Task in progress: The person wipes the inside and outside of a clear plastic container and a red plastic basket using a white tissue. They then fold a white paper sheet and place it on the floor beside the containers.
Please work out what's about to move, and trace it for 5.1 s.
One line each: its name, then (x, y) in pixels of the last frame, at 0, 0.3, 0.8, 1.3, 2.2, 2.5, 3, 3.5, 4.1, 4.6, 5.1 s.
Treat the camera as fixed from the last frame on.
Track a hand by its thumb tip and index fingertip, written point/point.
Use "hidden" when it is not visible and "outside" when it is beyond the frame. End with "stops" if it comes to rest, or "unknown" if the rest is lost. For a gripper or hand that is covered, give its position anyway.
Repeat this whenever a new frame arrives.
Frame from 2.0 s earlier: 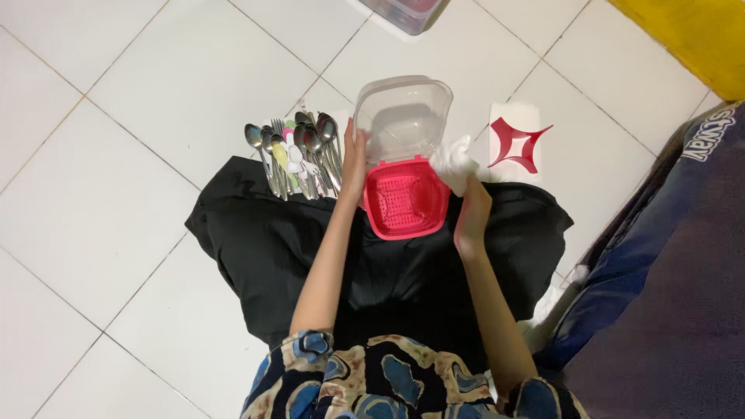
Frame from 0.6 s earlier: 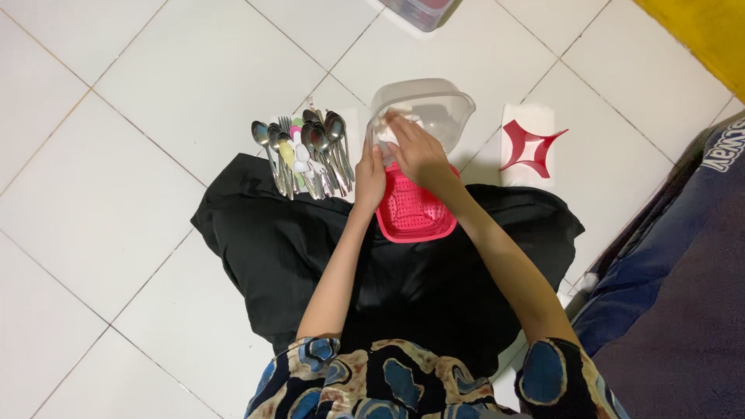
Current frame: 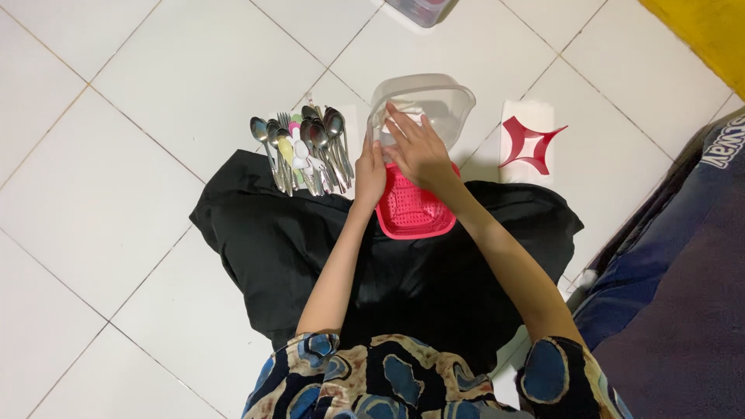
white tissue: (404, 121) (411, 117) (422, 109) (415, 123) hidden hidden (434, 120) (403, 127) (428, 122) (407, 133) (425, 132)
right hand: (384, 150)/(386, 121) (384, 135)/(395, 104) (387, 137)/(402, 105) (390, 154)/(404, 131) (396, 122)/(421, 94) (399, 125)/(424, 100) (398, 144)/(419, 127) (380, 148)/(385, 133) (402, 146)/(416, 130) (392, 163)/(393, 143) (404, 160)/(410, 143)

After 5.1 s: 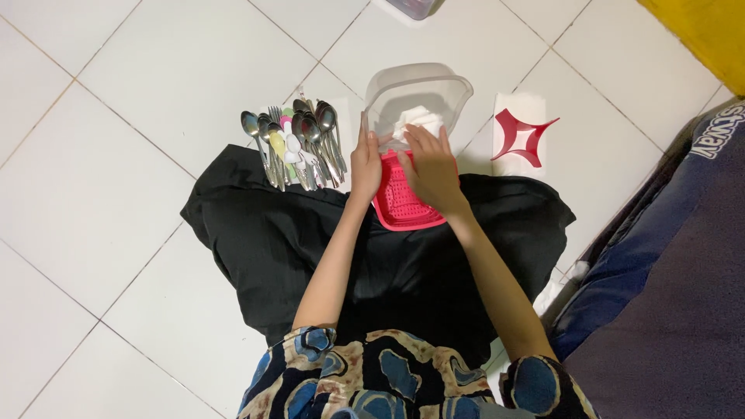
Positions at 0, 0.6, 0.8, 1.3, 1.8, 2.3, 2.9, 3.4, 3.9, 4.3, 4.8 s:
clear plastic lid: (417, 106) (420, 104) (421, 100) (423, 84) (428, 88) (432, 95) (431, 107) (428, 100) stops
white tissue: (418, 123) (438, 131) (453, 132) (475, 92) (478, 79) (481, 88) (482, 93) (464, 114) (478, 113) (467, 119) (480, 108)
left hand: (372, 133)/(365, 111) (373, 130)/(366, 107) (374, 125)/(368, 104) (374, 108)/(362, 83) (363, 102)/(376, 80) (373, 96)/(382, 86) (383, 117)/(381, 90) (374, 113)/(378, 94) (393, 126)/(368, 101) (380, 127)/(373, 104) (376, 128)/(369, 107)
right hand: (397, 153)/(403, 135) (414, 168)/(424, 143) (447, 165)/(444, 149) (483, 99)/(471, 96) (486, 90)/(472, 91) (488, 106)/(473, 102) (484, 120)/(467, 100) (480, 112)/(473, 106) (460, 114)/(476, 101) (470, 113)/(466, 99) (468, 120)/(478, 101)

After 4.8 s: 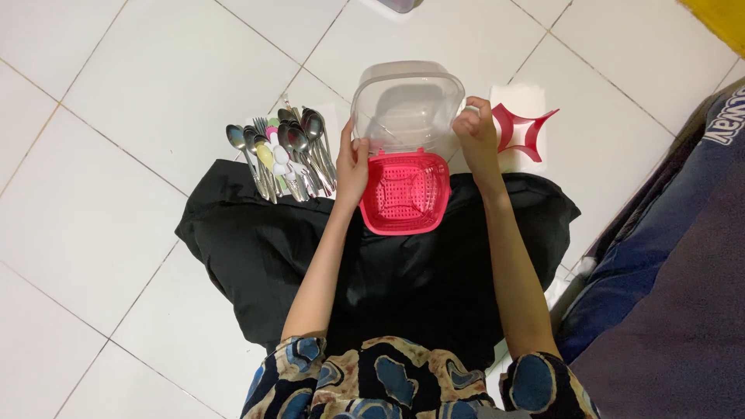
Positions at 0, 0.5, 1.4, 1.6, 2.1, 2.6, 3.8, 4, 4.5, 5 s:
clear plastic lid: (407, 107) (406, 106) (409, 108) (409, 108) (408, 112) (411, 109) (410, 105) (413, 108) (414, 135) (412, 106)
left hand: (361, 140)/(352, 118) (367, 144)/(360, 130) (368, 149)/(365, 147) (369, 150)/(364, 146) (368, 150)/(365, 148) (370, 151)/(365, 147) (384, 158)/(380, 133) (383, 155)/(377, 128) (391, 159)/(381, 144) (386, 157)/(380, 134)
right hand: (456, 125)/(466, 103) (466, 140)/(448, 128) (435, 139)/(428, 142) (435, 137)/(428, 143) (436, 138)/(429, 142) (436, 139)/(430, 145) (418, 149)/(420, 140) (415, 146)/(424, 130) (415, 152)/(429, 132) (426, 147)/(426, 131)

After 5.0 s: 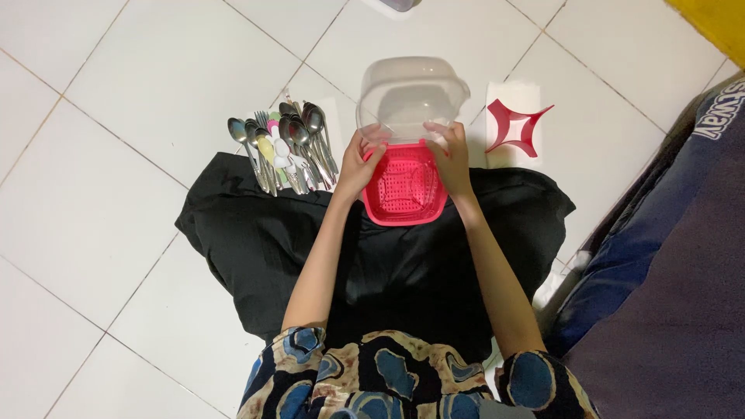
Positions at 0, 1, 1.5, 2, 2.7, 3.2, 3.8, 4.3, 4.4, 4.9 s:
clear plastic lid: (412, 99) (447, 103) (466, 124) (458, 147) (440, 171) (402, 205) (389, 211) (390, 194) (391, 181) (387, 164)
red plastic basket: (403, 184) (383, 160) (381, 142) (382, 132) (369, 138) (384, 130) stops
white tissue: hidden (434, 151) (449, 173) (449, 200) (447, 195) (446, 191) (431, 148) stops
left hand: (387, 148)/(381, 126) (360, 154)/(337, 135) (342, 139)/(338, 118) (355, 133)/(355, 130) (391, 200)/(368, 162) (385, 197)/(360, 139) (377, 198)/(356, 151) (371, 191)/(361, 159) (370, 191)/(358, 160) (369, 177)/(361, 160)
right hand: (425, 140)/(426, 125) (438, 155)/(433, 161) (466, 160)/(458, 152) (455, 166)/(445, 169) (472, 148)/(462, 148) (456, 179)/(447, 183) (412, 172)/(423, 153) (416, 168)/(423, 153) (415, 164)/(422, 150) (411, 172)/(414, 158)

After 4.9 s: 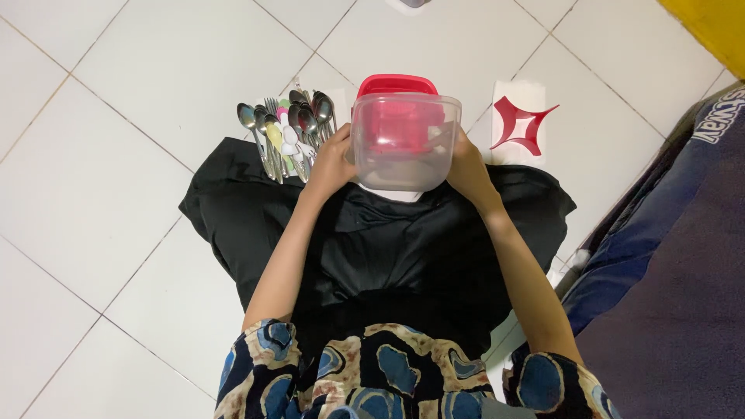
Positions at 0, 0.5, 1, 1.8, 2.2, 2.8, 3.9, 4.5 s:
clear plastic lid: (404, 142) (423, 87) outside stops
left hand: (378, 163)/(372, 146) (377, 157)/(367, 152) (374, 149)/(374, 138) (374, 148)/(372, 148) (375, 149)/(372, 150) (375, 150)/(370, 149) (369, 157)/(370, 149) (375, 154)/(370, 149)

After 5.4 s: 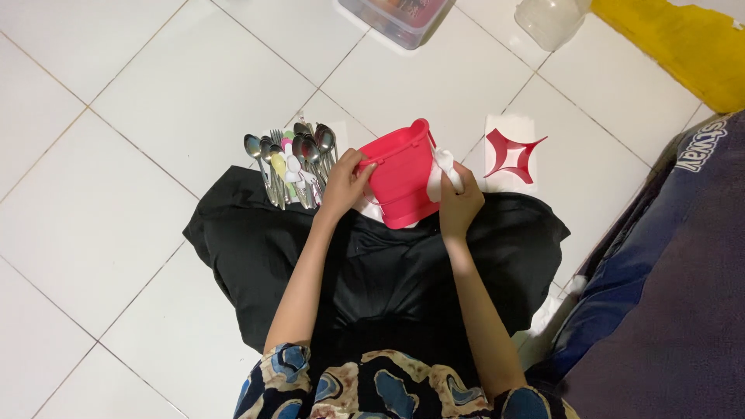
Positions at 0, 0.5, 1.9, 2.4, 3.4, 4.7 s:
red plastic basket: (400, 175) (413, 172) (406, 174) (409, 164) stops
white tissue: (443, 173) (395, 182) (384, 178) (401, 148) (398, 162) (440, 163)
left hand: (376, 167)/(370, 167) (370, 161)/(374, 172) (357, 167)/(360, 180) (362, 171)/(366, 185) stops
right hand: (445, 175)/(453, 162) (389, 202)/(383, 170) (365, 200)/(368, 170) (376, 166)/(390, 136) (372, 179)/(390, 149) (411, 172)/(426, 176)

